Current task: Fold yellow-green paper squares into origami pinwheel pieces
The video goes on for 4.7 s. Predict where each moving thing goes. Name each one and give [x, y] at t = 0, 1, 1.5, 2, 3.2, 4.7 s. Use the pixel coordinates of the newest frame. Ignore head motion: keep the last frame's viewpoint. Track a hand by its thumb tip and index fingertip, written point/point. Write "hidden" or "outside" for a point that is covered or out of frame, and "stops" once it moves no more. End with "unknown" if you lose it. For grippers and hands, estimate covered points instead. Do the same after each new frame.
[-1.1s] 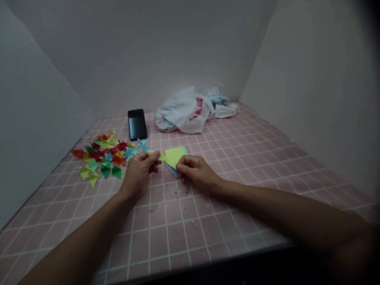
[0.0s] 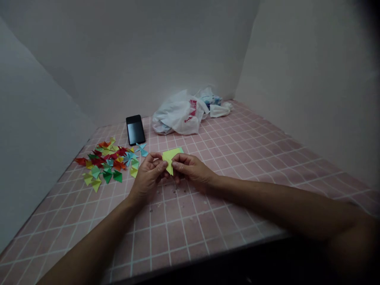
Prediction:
left hand: [170, 163]/[161, 158] [174, 167]/[170, 164] [172, 167]/[169, 166] [171, 165]/[167, 164] [172, 165]/[171, 167] [171, 167]/[172, 169]

